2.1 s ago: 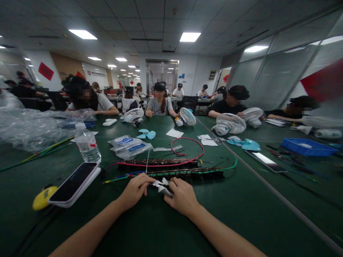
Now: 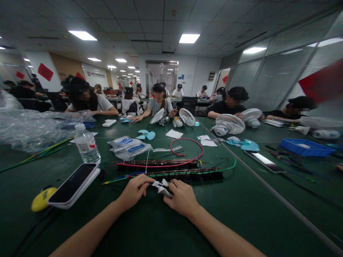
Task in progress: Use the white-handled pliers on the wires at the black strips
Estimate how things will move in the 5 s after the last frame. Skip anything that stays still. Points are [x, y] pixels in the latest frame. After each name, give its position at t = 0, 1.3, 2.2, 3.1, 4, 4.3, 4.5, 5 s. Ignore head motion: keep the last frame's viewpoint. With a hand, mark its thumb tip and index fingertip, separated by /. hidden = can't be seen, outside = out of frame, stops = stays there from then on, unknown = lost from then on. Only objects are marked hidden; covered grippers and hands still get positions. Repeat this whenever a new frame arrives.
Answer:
left hand: [148, 182]/[155, 182] [148, 183]/[153, 173] [148, 183]/[155, 181] [147, 182]/[152, 175] [148, 183]/[154, 178] [148, 182]/[155, 182] [148, 182]/[155, 182] [147, 183]/[154, 175]

